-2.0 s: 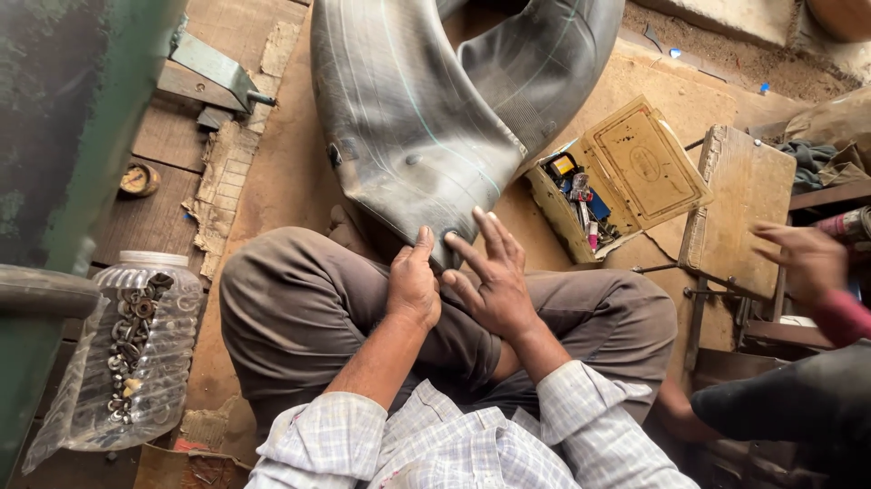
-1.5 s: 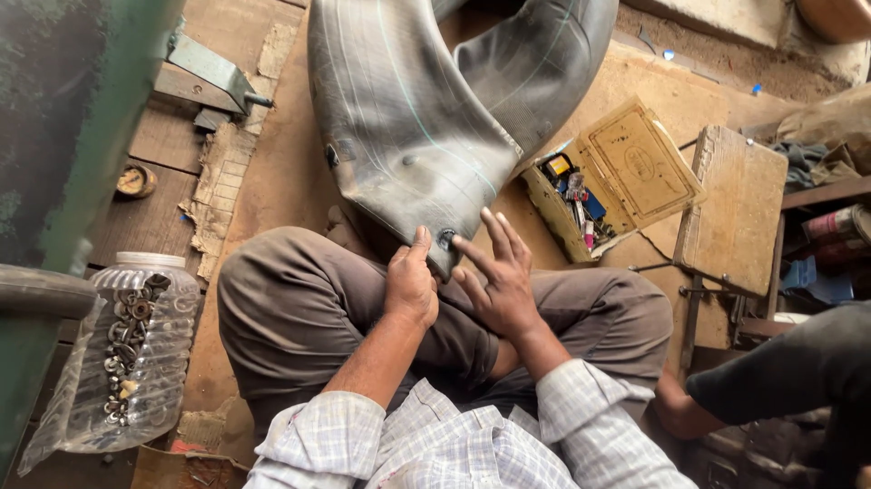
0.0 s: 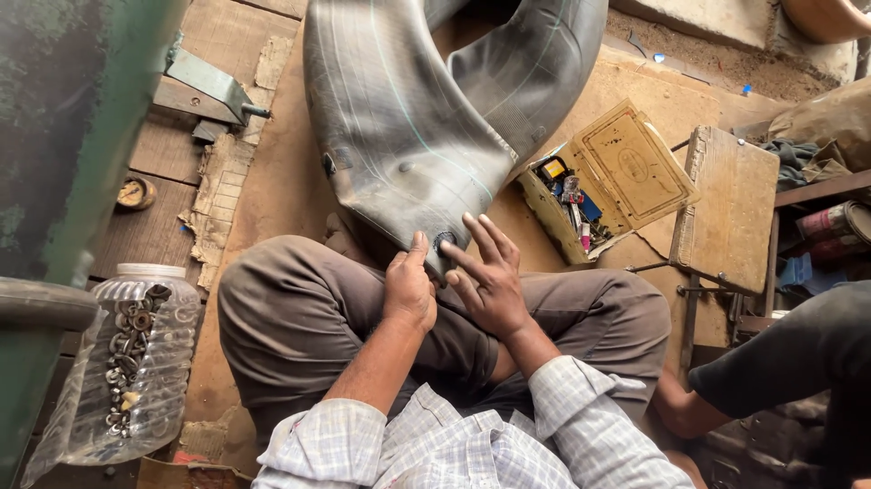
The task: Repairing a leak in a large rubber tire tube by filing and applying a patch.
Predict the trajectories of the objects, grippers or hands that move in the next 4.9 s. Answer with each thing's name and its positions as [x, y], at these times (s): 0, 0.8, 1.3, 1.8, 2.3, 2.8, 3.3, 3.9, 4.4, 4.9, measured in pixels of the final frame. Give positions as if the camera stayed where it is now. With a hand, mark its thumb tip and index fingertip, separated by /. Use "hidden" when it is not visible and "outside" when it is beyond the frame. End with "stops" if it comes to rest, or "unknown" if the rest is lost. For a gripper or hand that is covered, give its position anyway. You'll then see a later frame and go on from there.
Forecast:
large grey rubber inner tube: [419, 114] [420, 108] [418, 110] [422, 112] [420, 114] [420, 115] [437, 103] [459, 83] [466, 85] [457, 86]
left hand: [415, 233]/[430, 245] [415, 233]/[428, 247] [414, 231]/[429, 244] [416, 232]/[429, 249] [417, 232]/[428, 249] [415, 232]/[430, 243] [413, 234]/[419, 250] [417, 225]/[428, 233] stops
right hand: [449, 276]/[448, 248] [449, 275]/[449, 245] [448, 279]/[449, 250] [448, 268]/[448, 237] [453, 271]/[451, 247] [451, 273]/[453, 244] [525, 234]/[531, 227] [592, 181]/[590, 178] [566, 189]/[567, 183] [634, 159]/[637, 154]

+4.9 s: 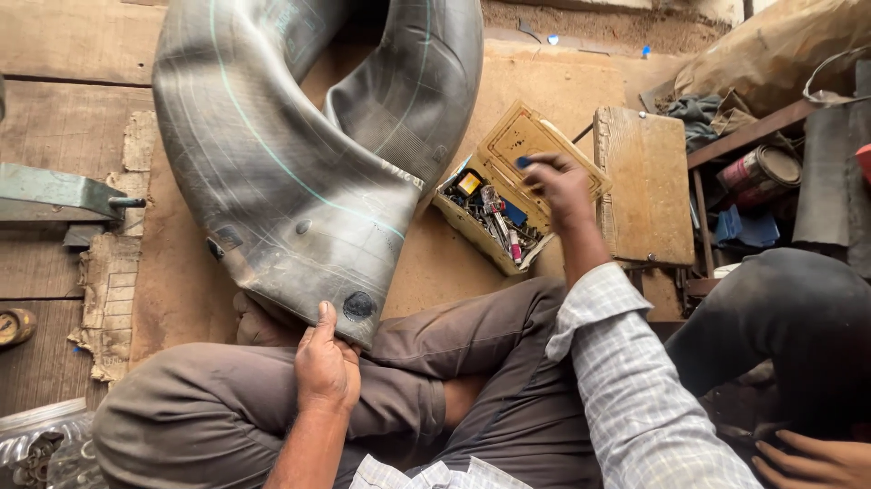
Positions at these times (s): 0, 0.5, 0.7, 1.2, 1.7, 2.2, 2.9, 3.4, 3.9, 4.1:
large grey rubber inner tube: [306, 156] [307, 150] [309, 139] [310, 141] [302, 127] [304, 146] stops
yellow hinged metal toolbox: [514, 194] [489, 208] [499, 205] [516, 202] [578, 197] stops
small rubber repair patch: [523, 163] hidden hidden hidden hidden [522, 245] hidden hidden [478, 308] [426, 313]
left hand: [319, 304]/[339, 302] [317, 299]/[334, 307] [320, 297]/[336, 304] [321, 300]/[337, 298] [331, 305]/[340, 309] [374, 308]/[366, 323] [366, 308]/[366, 323] [376, 317]/[361, 320] [391, 329]/[369, 322] [393, 334]/[367, 323]
right hand: [532, 167]/[533, 160] [530, 166]/[530, 166] [476, 190]/[465, 179] [484, 201]/[488, 158] [515, 206]/[534, 181] [521, 252]/[520, 235] [593, 292]/[598, 280] [604, 307]/[609, 302] [490, 302]/[481, 302] [438, 313]/[430, 307]

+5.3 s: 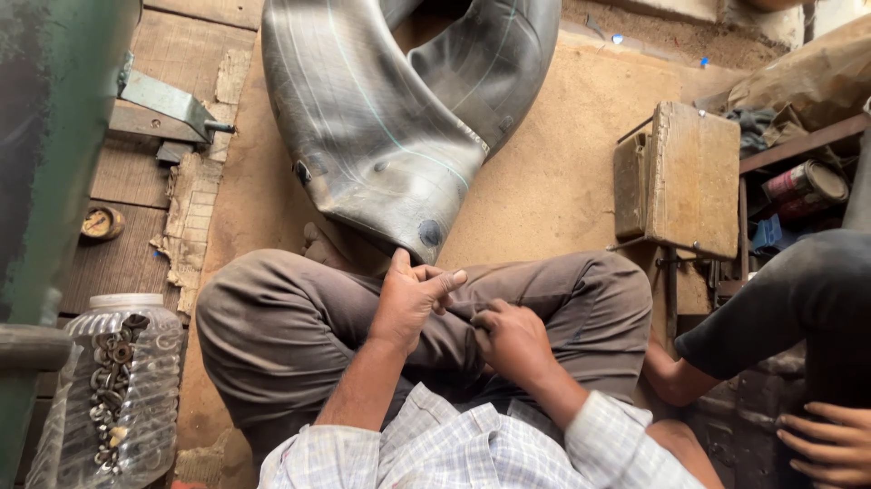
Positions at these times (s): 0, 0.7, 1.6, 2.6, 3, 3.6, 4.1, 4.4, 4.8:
small rubber repair patch: hidden [476, 276] [467, 274] [467, 274] [466, 274] [467, 273] [459, 274] stops
right hand: [479, 323]/[473, 302] [487, 282]/[477, 267] [476, 271]/[466, 263] [473, 274]/[467, 264] [472, 275]/[466, 264] [471, 274]/[467, 264] [465, 276]/[461, 265] [468, 272]/[466, 264] [466, 279]/[458, 275]

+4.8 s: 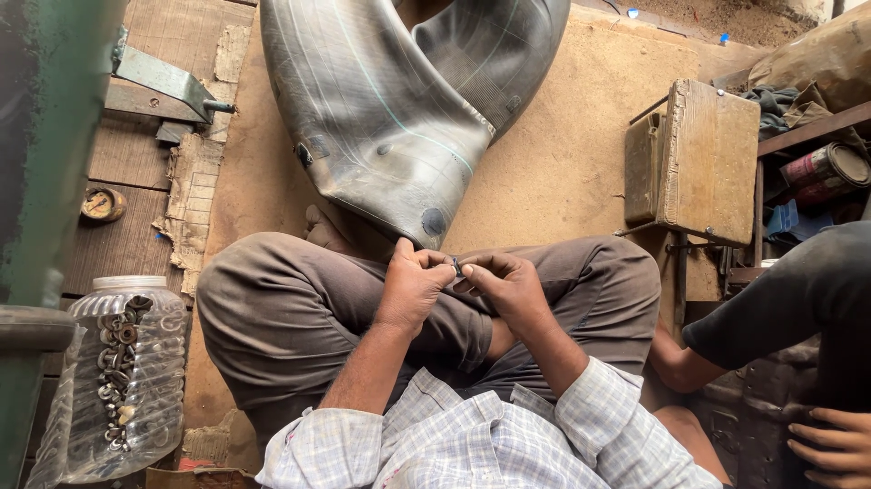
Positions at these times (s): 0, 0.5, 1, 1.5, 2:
right hand: [468, 269]/[460, 264] [461, 269]/[460, 269] [497, 277]/[498, 283] [565, 212]/[563, 201] [476, 258]/[470, 256]

